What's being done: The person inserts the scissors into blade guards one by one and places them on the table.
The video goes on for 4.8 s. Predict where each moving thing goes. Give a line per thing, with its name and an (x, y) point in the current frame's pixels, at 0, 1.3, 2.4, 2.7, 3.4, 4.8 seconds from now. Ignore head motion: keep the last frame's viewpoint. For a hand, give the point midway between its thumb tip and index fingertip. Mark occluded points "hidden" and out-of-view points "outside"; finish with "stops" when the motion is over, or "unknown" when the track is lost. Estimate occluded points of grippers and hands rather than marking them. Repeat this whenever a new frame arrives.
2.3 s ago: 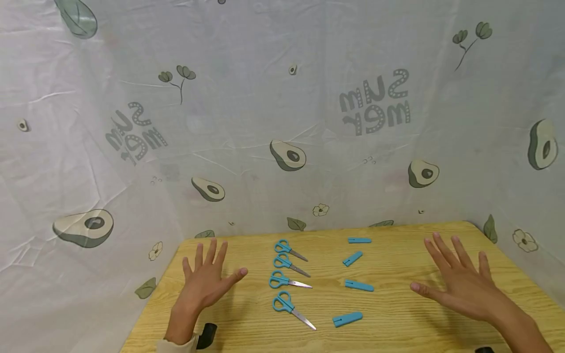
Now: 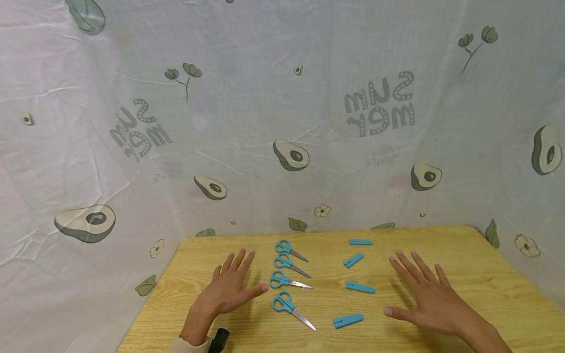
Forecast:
left hand: (265, 268) (281, 281) (291, 291) (294, 298) (296, 299) (299, 304)
right hand: (392, 279) (373, 289) (356, 302) (352, 304) (343, 313) (352, 321)

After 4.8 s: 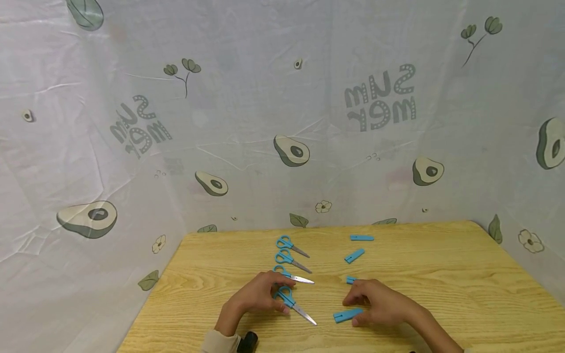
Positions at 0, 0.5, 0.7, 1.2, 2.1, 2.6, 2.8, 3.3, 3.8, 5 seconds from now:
blue-handled scissors: (292, 305) (293, 305) (293, 306) (294, 305) (289, 287) (289, 282) (287, 279) (286, 272) (293, 263) (293, 254)
blue blade guard: (349, 315) (349, 314) (349, 314) (348, 315) (354, 291) (356, 285) (357, 284) (358, 277) (364, 267) (354, 257)
left hand: (300, 299) (300, 304) (299, 306) (298, 307) (293, 288) (293, 281) (292, 277) (292, 267) (298, 258) (296, 251)
right hand: (351, 316) (351, 317) (352, 317) (352, 317) (357, 296) (359, 287) (360, 284) (364, 277) (367, 267) (358, 256)

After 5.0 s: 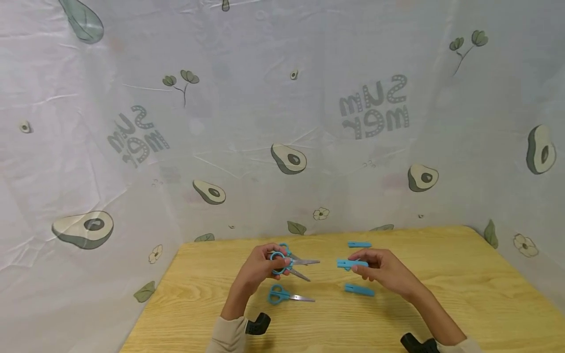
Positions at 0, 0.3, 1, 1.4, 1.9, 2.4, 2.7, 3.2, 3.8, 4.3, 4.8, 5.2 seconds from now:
blue-handled scissors: (291, 262) (287, 260) (288, 255) (288, 258) (292, 260) (293, 263) (294, 263) (299, 266) (303, 269) (306, 270) stops
blue blade guard: (352, 264) (354, 265) (356, 256) (352, 259) (353, 261) (352, 264) (351, 264) (348, 266) (345, 268) (343, 269) (340, 268) (338, 269)
left hand: (294, 259) (290, 258) (291, 252) (291, 255) (293, 258) (295, 260) (295, 259) (301, 262) (305, 264) (307, 265) stops
right hand: (357, 263) (358, 265) (360, 255) (356, 259) (357, 262) (356, 263) (355, 264) (352, 265) (350, 268) (348, 269) (344, 268) (343, 268)

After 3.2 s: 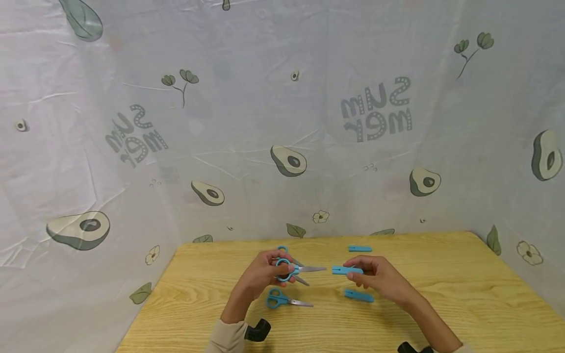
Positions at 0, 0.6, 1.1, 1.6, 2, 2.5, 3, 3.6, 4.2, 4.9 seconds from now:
blue-handled scissors: (298, 270) (302, 273) (304, 275) (306, 272) (307, 273) (309, 273) stops
blue blade guard: (347, 271) (344, 273) (342, 274) (339, 273) stops
left hand: (300, 266) (303, 268) (306, 270) (308, 268) (310, 268) stops
right hand: (352, 270) (349, 273) (347, 274) (343, 273) (342, 273) stops

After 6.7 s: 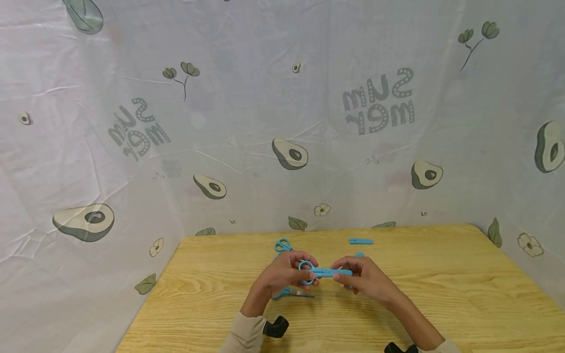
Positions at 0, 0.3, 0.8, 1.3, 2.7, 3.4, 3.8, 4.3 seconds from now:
blue-handled scissors: (319, 273) (319, 280) (319, 291) (319, 298) (320, 319) (318, 324) stops
blue blade guard: (337, 273) (339, 281) (338, 290) (338, 297) (340, 319) (338, 324) stops
left hand: (322, 271) (322, 278) (319, 290) (318, 295) (318, 319) (314, 321) (310, 316) (303, 305)
right hand: (338, 272) (340, 279) (342, 289) (347, 296) (353, 320) (354, 323) (356, 321) (372, 315)

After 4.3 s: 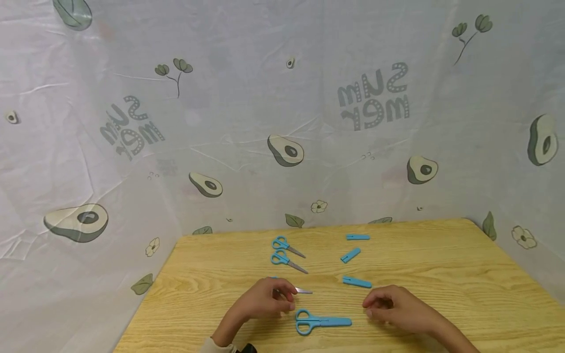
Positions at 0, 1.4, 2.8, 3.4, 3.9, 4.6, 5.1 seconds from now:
left hand: (301, 301) (268, 288) (293, 276) (294, 278) (290, 285) stops
right hand: (369, 310) (383, 294) (360, 277) (360, 279) stops

